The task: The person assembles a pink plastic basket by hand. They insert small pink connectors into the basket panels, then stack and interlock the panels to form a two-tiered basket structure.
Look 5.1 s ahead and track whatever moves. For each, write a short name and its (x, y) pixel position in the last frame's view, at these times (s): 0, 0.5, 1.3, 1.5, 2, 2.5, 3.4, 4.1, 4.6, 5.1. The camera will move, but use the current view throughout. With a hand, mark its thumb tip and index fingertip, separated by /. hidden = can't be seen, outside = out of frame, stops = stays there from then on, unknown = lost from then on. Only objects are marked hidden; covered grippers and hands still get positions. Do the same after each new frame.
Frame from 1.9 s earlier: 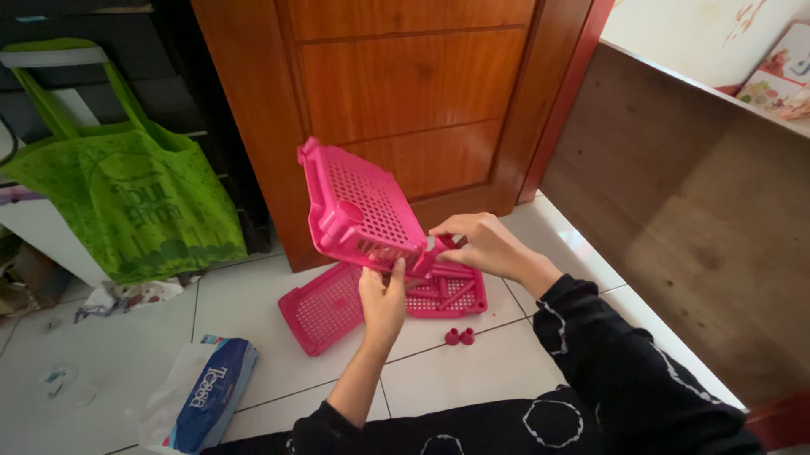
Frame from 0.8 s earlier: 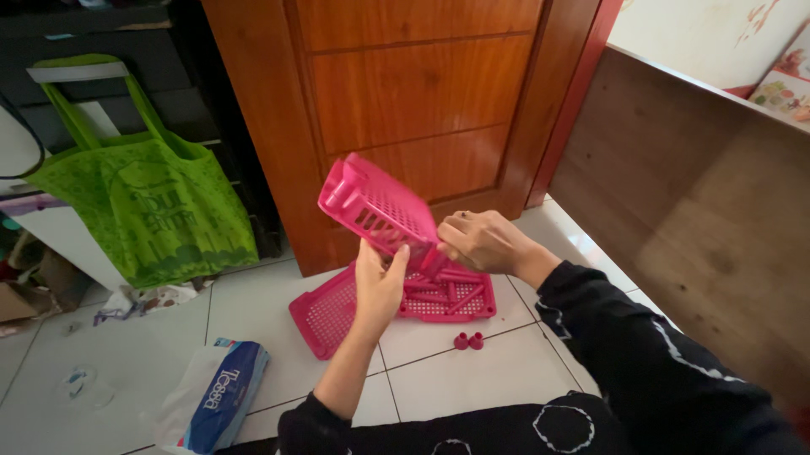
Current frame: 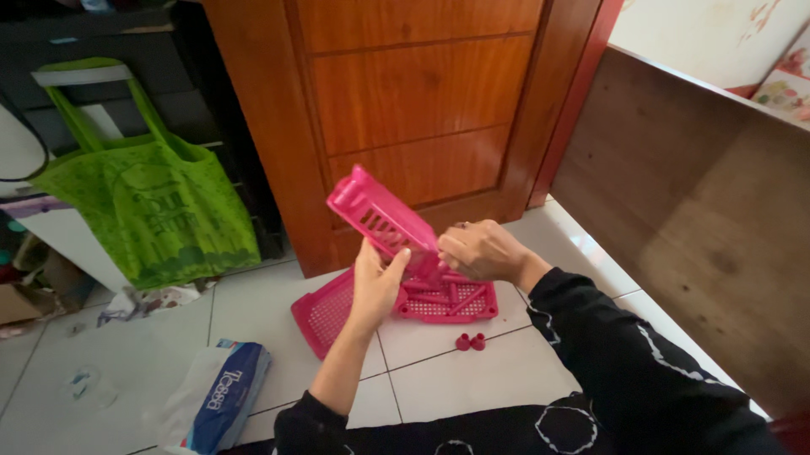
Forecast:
pink perforated basket tray with feet: (383, 221) (387, 215) (375, 206) (382, 216) (399, 235) (375, 219) (398, 241) (371, 199) (357, 226) (354, 216)
left hand: (404, 252)/(396, 229) (420, 266)/(412, 243) (402, 247)/(392, 226) (416, 258)/(408, 241) (397, 249)/(396, 232) (401, 246)/(389, 220) (396, 251)/(393, 237) (409, 262)/(401, 242) (375, 244)/(372, 226) (374, 251)/(375, 233)
right hand: (438, 255)/(451, 251) (444, 262)/(447, 265) (436, 237)/(446, 241) (442, 257)/(443, 266) (436, 249)/(444, 246) (432, 241)/(441, 241) (435, 235)/(444, 243) (433, 257)/(434, 260) (412, 251)/(420, 256) (401, 253)/(409, 268)

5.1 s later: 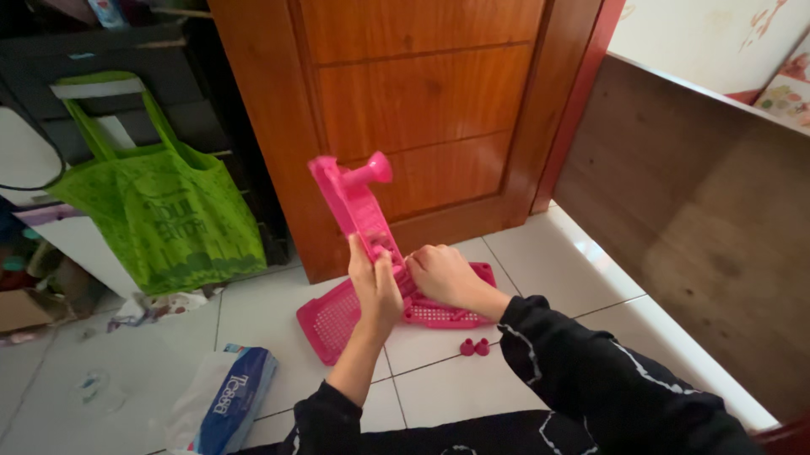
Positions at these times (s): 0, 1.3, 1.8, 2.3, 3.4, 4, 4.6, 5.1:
pink perforated basket tray with feet: (361, 221) (410, 230) (406, 240) (413, 247) (380, 231) (363, 233) (362, 238) (352, 229)
small pink foot connector: (482, 346) (482, 346) (482, 346) (484, 335) (464, 246) (444, 260) (433, 268) (419, 260)
left hand: (380, 255)/(381, 238) (434, 281)/(432, 264) (430, 284)/(429, 270) (435, 286)/(431, 273) (414, 270)/(412, 267) (402, 270)/(398, 260) (396, 271)/(395, 262) (381, 263)/(379, 248)
right hand: (406, 257)/(414, 272) (477, 226)/(463, 226) (485, 311)/(482, 304) (488, 352)/(486, 336) (469, 266)/(452, 244) (457, 258)/(436, 239) (446, 267)/(426, 248) (437, 261)/(417, 241)

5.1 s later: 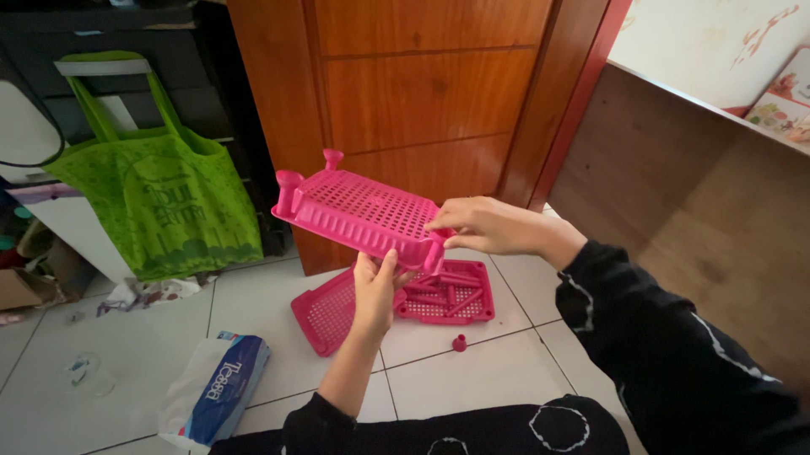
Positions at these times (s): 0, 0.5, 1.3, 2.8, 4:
pink perforated basket tray with feet: (363, 217) (357, 223) (386, 216) (353, 205) (347, 184)
left hand: (390, 251)/(389, 237) (389, 255)/(388, 244) (380, 236)/(393, 220) (368, 222)/(373, 231) (356, 228)/(370, 223)
right hand: (447, 248)/(428, 229) (433, 246)/(431, 234) (432, 248)/(438, 253) (416, 251)/(425, 249) (411, 248)/(421, 248)

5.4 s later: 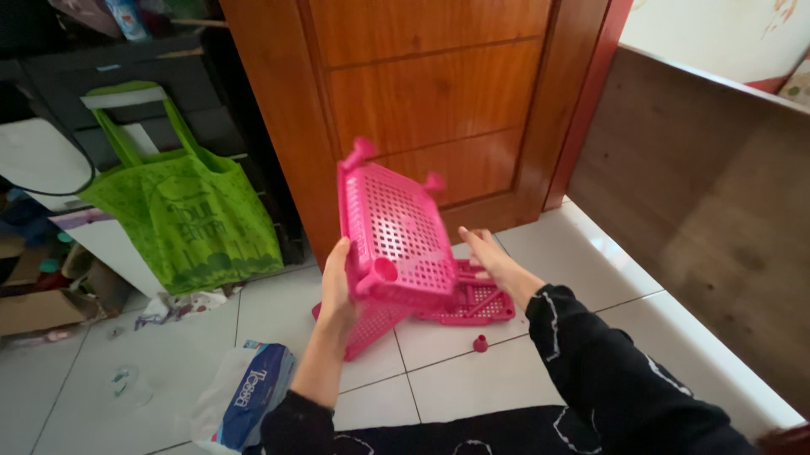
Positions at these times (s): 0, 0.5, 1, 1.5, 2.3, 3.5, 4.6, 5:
pink perforated basket tray with feet: (396, 235) (427, 232) (428, 232) (433, 249) (417, 241) (382, 232) (376, 223) (383, 210)
small pink foot connector: (480, 344) (480, 344) (480, 344) (483, 348) (481, 272) (438, 259) (434, 264) (432, 265)
left hand: (345, 239)/(363, 233) (348, 249)/(402, 235) (428, 285)/(429, 276) (434, 292)/(434, 283) (430, 286)/(427, 279) (403, 269)/(402, 259) (413, 265)/(409, 256) (402, 262)/(400, 252)
right hand: (464, 226)/(467, 234) (469, 232)/(453, 233) (487, 249)/(473, 250) (487, 355)/(486, 342) (481, 294)/(480, 277) (447, 273)/(433, 244) (440, 243)/(457, 263) (440, 264)/(450, 258)

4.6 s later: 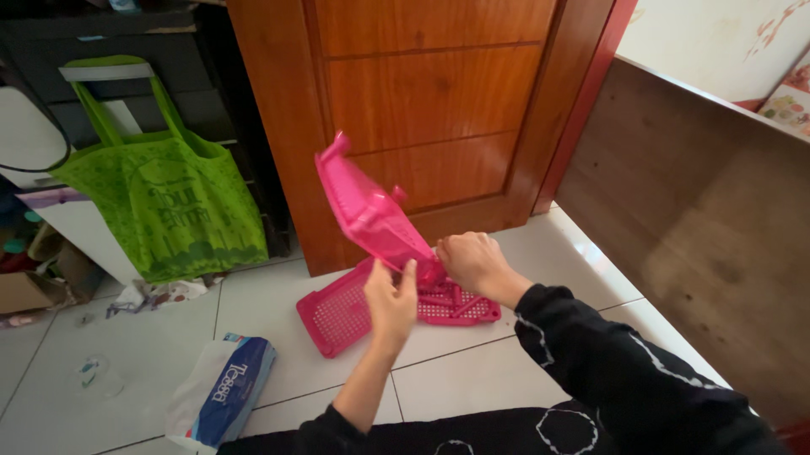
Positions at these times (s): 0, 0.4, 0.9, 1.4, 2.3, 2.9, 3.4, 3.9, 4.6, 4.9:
pink perforated basket tray with feet: (373, 217) (382, 204) (388, 199) (438, 218) (424, 259) (387, 201) (407, 219) (428, 320) (428, 356) (426, 353)
left hand: (411, 262)/(407, 253) (399, 258)/(397, 248) (408, 274)/(408, 264) (392, 300)/(400, 284) (350, 281)/(340, 269) (400, 266)/(372, 266) (370, 292)/(386, 289) (365, 334)/(365, 330) (374, 374)/(377, 371) (372, 375)/(372, 370)
right hand: (437, 241)/(454, 261) (438, 262)/(449, 257) (435, 267)/(439, 278) (544, 146)/(519, 153) (505, 231)/(491, 226) (446, 252)/(440, 260) (466, 251)/(461, 246) (484, 328)/(480, 324) (475, 362)/(480, 354) (472, 358)/(476, 354)

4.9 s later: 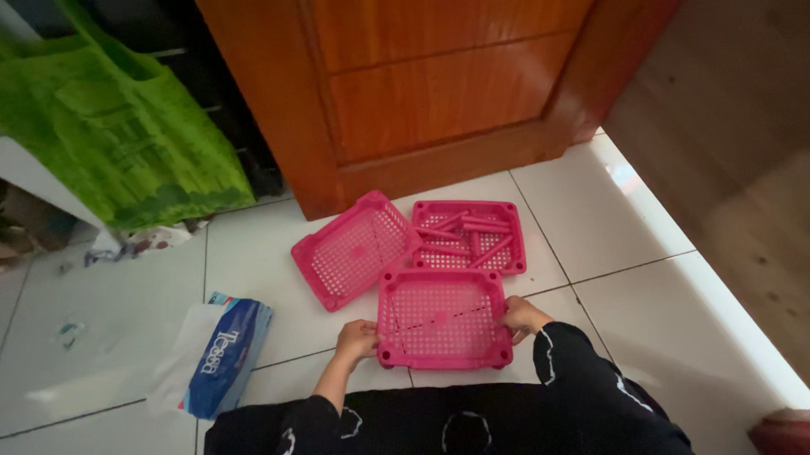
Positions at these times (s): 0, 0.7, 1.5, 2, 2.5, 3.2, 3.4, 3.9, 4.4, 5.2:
pink perforated basket tray: (357, 250) (357, 250) (384, 236) (408, 242) (412, 239) (412, 236) (428, 246) stops
pink perforated basket tray: (468, 238) (468, 238) (515, 220) (471, 191) (432, 193) (412, 165) (415, 150) (414, 168) (421, 195) (407, 209)
bunch of pink plastic rods: (461, 231) (461, 231) (461, 231) (460, 195) (414, 221) (420, 248) stops
single pink plastic rod: hidden hidden hidden hidden hidden (478, 215) (478, 215) (478, 215) (498, 216) (526, 249)
left hand: (380, 339)/(380, 330) (365, 311)/(366, 310) (350, 283)/(341, 270) (363, 278)/(358, 265) (367, 270)/(360, 262) (365, 260)/(353, 249) (369, 245)/(354, 232) (378, 227)/(373, 215) (371, 242)/(370, 234) (367, 257)/(365, 252)
right hand: (497, 322)/(502, 314) (522, 268)/(530, 262) (578, 256)/(574, 252) (540, 217)/(539, 216) (502, 202)/(503, 196) (488, 188)/(486, 181) (496, 180)/(500, 173) (506, 192)/(502, 188) (512, 257)/(509, 241) (523, 258)/(519, 248)

